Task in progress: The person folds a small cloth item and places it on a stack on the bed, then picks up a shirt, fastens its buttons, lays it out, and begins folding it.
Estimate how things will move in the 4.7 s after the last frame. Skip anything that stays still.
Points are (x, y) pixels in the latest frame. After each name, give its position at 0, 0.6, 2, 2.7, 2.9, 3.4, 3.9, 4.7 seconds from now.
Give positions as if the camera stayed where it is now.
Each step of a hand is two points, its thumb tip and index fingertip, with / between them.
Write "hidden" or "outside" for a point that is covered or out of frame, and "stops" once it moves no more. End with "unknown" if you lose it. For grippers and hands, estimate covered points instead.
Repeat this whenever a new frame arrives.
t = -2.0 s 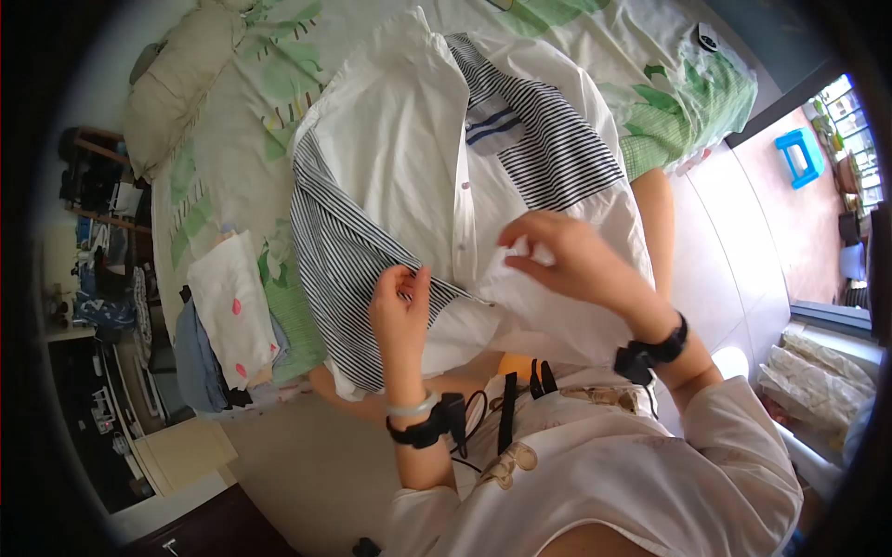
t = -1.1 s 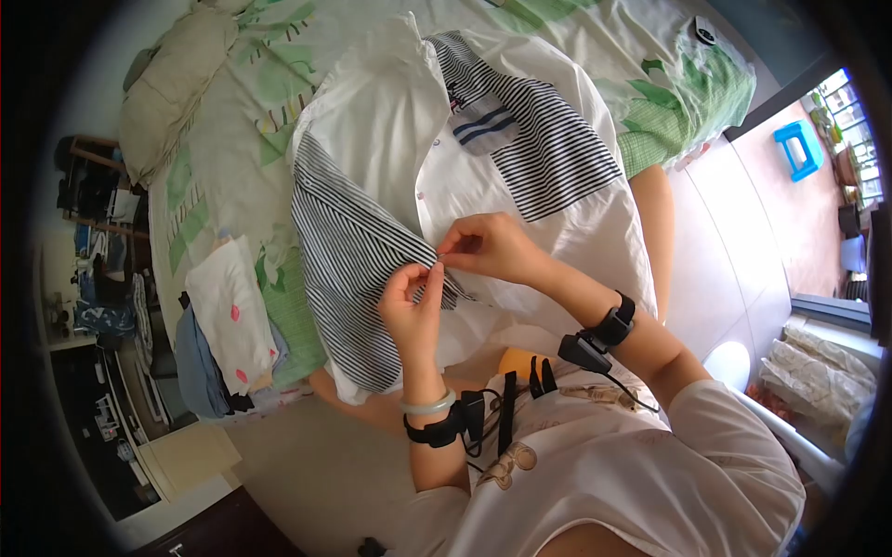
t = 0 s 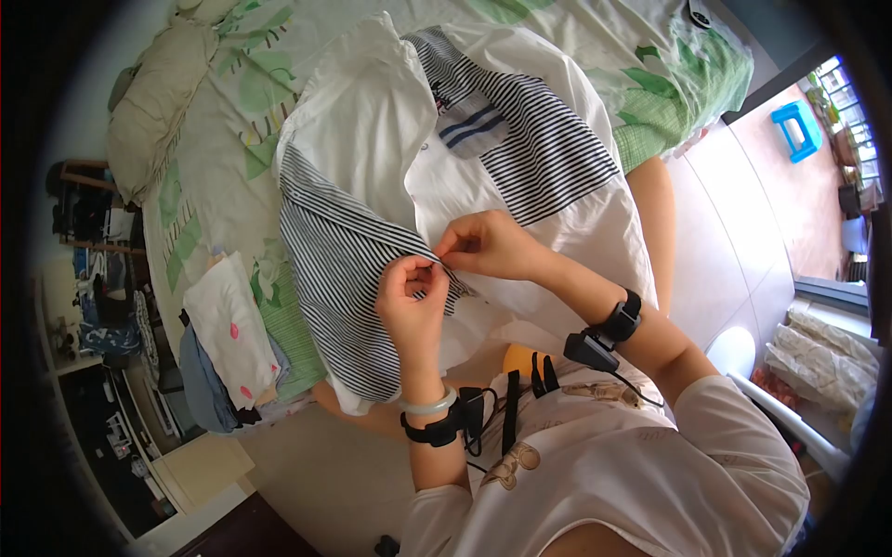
left hand: (436, 269)/(427, 263) (442, 269)/(433, 261) (432, 268)/(409, 262) (415, 272)/(410, 274) (414, 273)/(407, 277) (421, 271)/(416, 274) stops
right hand: (447, 264)/(442, 254) (449, 260)/(436, 233) (449, 268)/(448, 253) (434, 271)/(431, 262) stops

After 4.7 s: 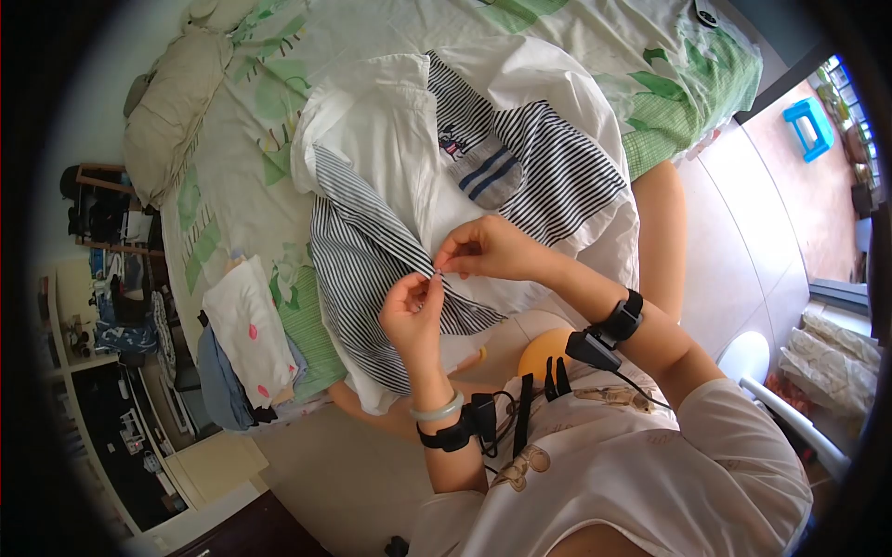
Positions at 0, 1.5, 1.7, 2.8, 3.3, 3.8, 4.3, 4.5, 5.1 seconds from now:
right hand: (447, 270)/(441, 268) (448, 263)/(448, 255) (448, 266)/(448, 255) (449, 267)/(460, 248) (450, 266)/(464, 238) stops

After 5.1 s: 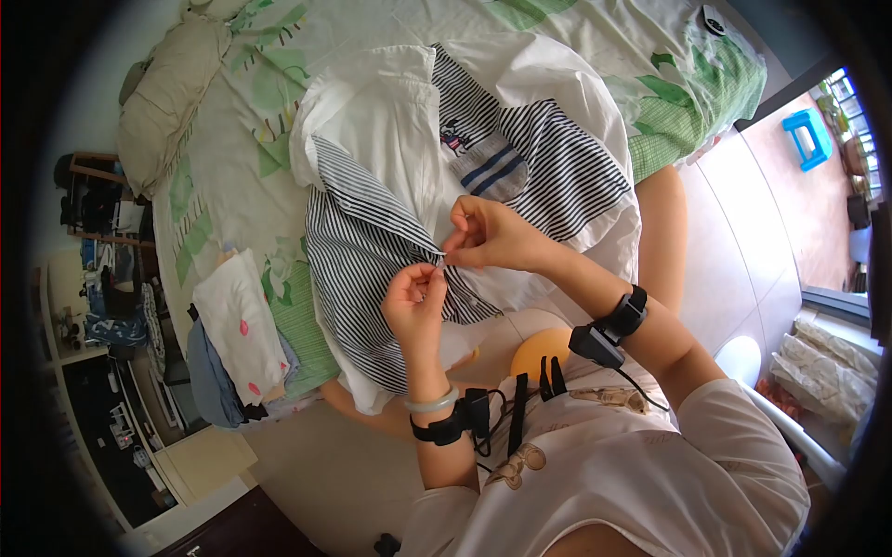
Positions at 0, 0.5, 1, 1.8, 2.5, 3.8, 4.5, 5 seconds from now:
white shirt with striped panels: (453, 189) (452, 190) (453, 190) (454, 193) (455, 212) (460, 202) stops
left hand: (440, 271)/(434, 267) (438, 272)/(434, 270) (435, 271)/(429, 269) (443, 274)/(435, 270) (471, 313)/(459, 309) (436, 269)/(423, 265) (447, 270)/(431, 262) (428, 268)/(421, 266)
right hand: (454, 261)/(466, 231) (453, 261)/(461, 233) (452, 262)/(462, 233) (455, 251)/(457, 225) (467, 265)/(457, 249) (450, 268)/(445, 256) stops

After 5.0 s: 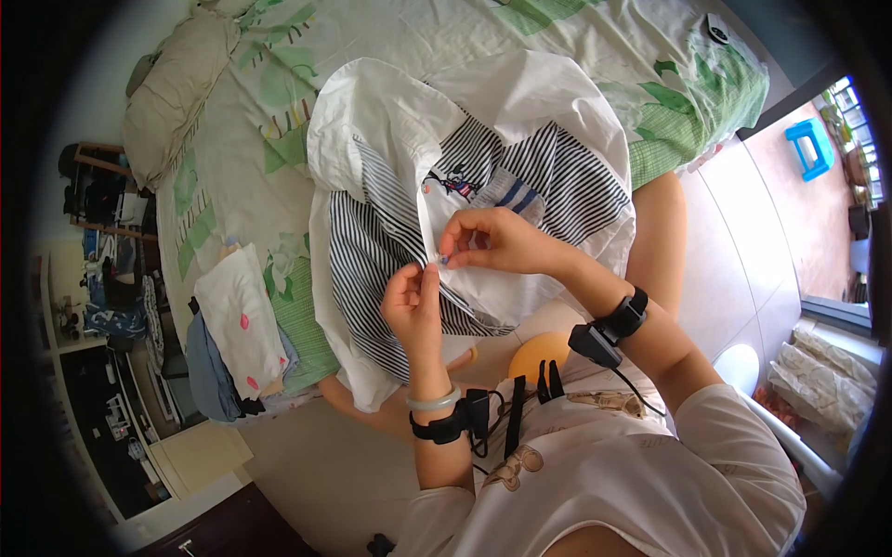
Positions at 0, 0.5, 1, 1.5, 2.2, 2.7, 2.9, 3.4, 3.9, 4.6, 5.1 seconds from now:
right hand: (452, 269)/(448, 256) (452, 269)/(447, 259) (445, 263)/(441, 252) (448, 263)/(444, 252) (445, 263)/(443, 252) (446, 260)/(442, 251) (445, 258)/(440, 251) (450, 259)/(446, 248) (453, 255)/(444, 234) stops

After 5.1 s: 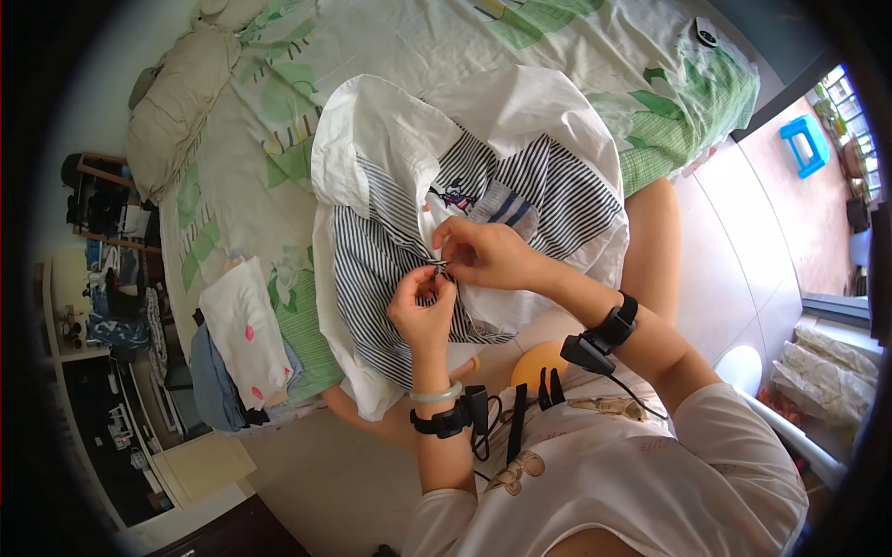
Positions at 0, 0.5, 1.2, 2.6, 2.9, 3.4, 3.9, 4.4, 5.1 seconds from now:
white shirt with striped panels: (460, 209) (461, 213) (458, 206) (442, 208) stops
left hand: (441, 278)/(432, 270) (446, 302)/(439, 294) (411, 252)/(409, 247) (411, 257)/(405, 253) (410, 256)/(403, 251) (410, 256)/(403, 249) (406, 258)/(400, 258) (410, 258)/(404, 258) (412, 263)/(405, 261)
right hand: (454, 270)/(441, 245) (449, 243)/(439, 224) (431, 249)/(423, 233) (416, 256)/(408, 246) stops

